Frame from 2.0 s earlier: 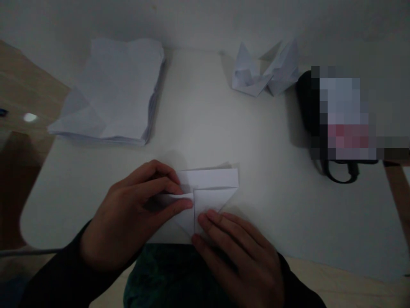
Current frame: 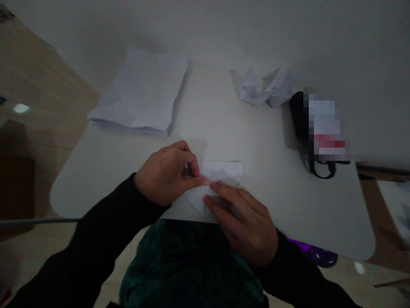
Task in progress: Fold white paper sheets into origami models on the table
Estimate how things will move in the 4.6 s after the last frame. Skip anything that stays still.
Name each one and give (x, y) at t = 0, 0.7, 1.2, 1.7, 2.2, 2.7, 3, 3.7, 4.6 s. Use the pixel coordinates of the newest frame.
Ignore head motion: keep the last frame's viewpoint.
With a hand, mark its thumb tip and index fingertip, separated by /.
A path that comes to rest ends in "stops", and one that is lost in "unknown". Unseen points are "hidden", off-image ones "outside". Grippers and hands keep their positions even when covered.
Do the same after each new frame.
folded white paper hat: (206, 185) (204, 185) (204, 184) (205, 185) (208, 183) (207, 182) (206, 182) (205, 186) (206, 195)
left hand: (206, 180)/(195, 178) (206, 181)/(196, 178) (206, 179)/(195, 178) (208, 178)/(195, 177) (207, 181)/(198, 176) (192, 214)/(202, 208) (195, 235)/(207, 222) (185, 218)/(195, 194) (190, 188)/(202, 176)
right hand: (219, 212)/(205, 203) (213, 216)/(202, 206) (213, 217)/(203, 205) (212, 215)/(204, 204) (220, 218)/(207, 203) (219, 216)/(204, 203) (220, 216)/(203, 203) (222, 218)/(202, 205) (213, 190)/(198, 185)

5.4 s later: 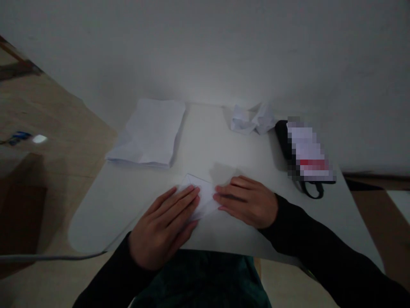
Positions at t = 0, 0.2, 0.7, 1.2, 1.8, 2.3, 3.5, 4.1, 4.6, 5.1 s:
folded white paper hat: (202, 200) (202, 201) (201, 200) (197, 202) (199, 199) (193, 202) (187, 212) (179, 272) (201, 225) (208, 225)
left hand: (191, 220)/(203, 202) (189, 222)/(202, 205) (189, 217)/(197, 206) (187, 206)/(183, 211) (198, 200)/(187, 197) (190, 196)/(189, 185) (175, 255)/(173, 226) (169, 269)/(156, 220) (191, 217)/(190, 185) (198, 255)/(207, 234)
right hand: (221, 208)/(216, 198) (220, 205)/(214, 200) (216, 200)/(212, 199) (209, 196)/(214, 194) (206, 193)/(214, 191) (204, 209)/(196, 208) (220, 220)/(208, 205) outside/(175, 300) (213, 234)/(217, 210) (216, 257)/(213, 234)

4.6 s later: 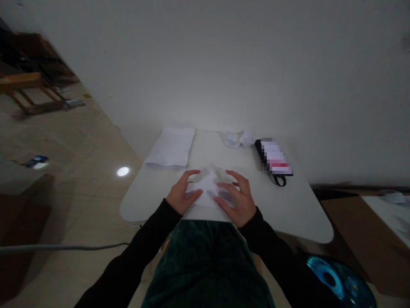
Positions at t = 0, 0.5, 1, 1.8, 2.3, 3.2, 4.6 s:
folded white paper hat: (209, 195) (212, 200) (211, 200) (210, 194) (212, 194) (213, 193) (216, 214)
left hand: (202, 190)/(201, 173) (207, 221)/(212, 203) (200, 213)/(207, 204) (208, 202)/(204, 199) (209, 200)/(203, 199) (205, 198)/(205, 192) (204, 208)/(208, 189)
right hand: (216, 199)/(218, 184) (219, 221)/(216, 204) (224, 215)/(223, 200) (226, 196)/(231, 199) (229, 194)/(234, 197) (225, 206)/(220, 196) (241, 221)/(234, 218)

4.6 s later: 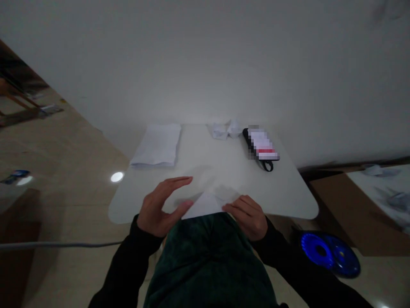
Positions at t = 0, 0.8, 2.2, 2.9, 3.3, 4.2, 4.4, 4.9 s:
folded white paper hat: (206, 206) (197, 124) (207, 126) (204, 126) (205, 130) (204, 135) (204, 135) (208, 142)
left hand: (191, 202)/(193, 183) (195, 129)/(189, 121) (210, 145)/(203, 137) (209, 144)/(199, 140) (210, 144)/(203, 138) (204, 146)/(200, 126) (207, 147)/(195, 123) (205, 145)/(200, 136)
right hand: (230, 210)/(224, 208) (210, 133)/(210, 132) (205, 137)/(209, 137) (208, 135)/(209, 134) (209, 136)/(209, 135) (212, 134)/(213, 129) (212, 133)/(216, 130) (218, 141)/(218, 138)

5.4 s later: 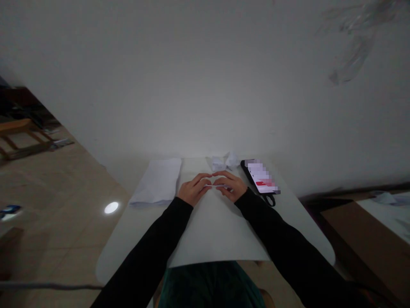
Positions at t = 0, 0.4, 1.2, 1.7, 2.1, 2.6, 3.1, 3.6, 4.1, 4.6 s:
folded white paper hat: (213, 182) (213, 186) (209, 178) (210, 177) (213, 178) (218, 182) (220, 181) (219, 178) (216, 176) (214, 172)
left hand: (209, 188)/(211, 186) (210, 189)/(210, 188) (203, 180)/(204, 181) (200, 180)/(208, 184) (201, 178)/(203, 171) (206, 190)/(209, 185) (207, 186)/(208, 183) (207, 182)/(205, 179) (202, 179)/(201, 178) (203, 175)/(200, 175)
right hand: (219, 187)/(214, 187) (218, 189)/(213, 187) (221, 181)/(219, 179) (220, 180)/(225, 180) (227, 174)/(241, 180) (230, 175)/(237, 176) (231, 173)/(237, 175) (231, 172)/(237, 175) (232, 179)/(229, 173) (226, 175)/(230, 174)

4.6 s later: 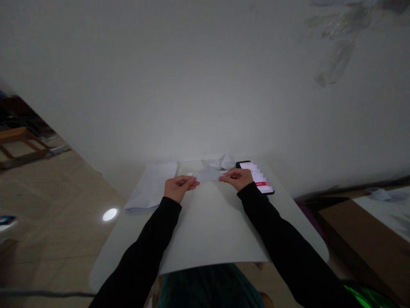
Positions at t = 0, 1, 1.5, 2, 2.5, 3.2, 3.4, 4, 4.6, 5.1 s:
folded white paper hat: (208, 175) (193, 183) (196, 185) (196, 186) (201, 180) stops
left hand: (197, 178)/(195, 179) (199, 180)/(207, 177) (203, 183)/(209, 181) (203, 183)/(211, 185) (198, 177)/(199, 183) (195, 175)/(194, 172) (196, 177)/(195, 178) (197, 179)/(194, 177) (197, 180)/(195, 184) (195, 180)/(198, 177)
right hand: (220, 177)/(224, 177) (211, 183)/(207, 190) (209, 182)/(208, 189) (208, 186)/(211, 195) (212, 182)/(211, 185) (214, 179)/(217, 183) (214, 179)/(217, 183) (217, 177)/(216, 179) stops

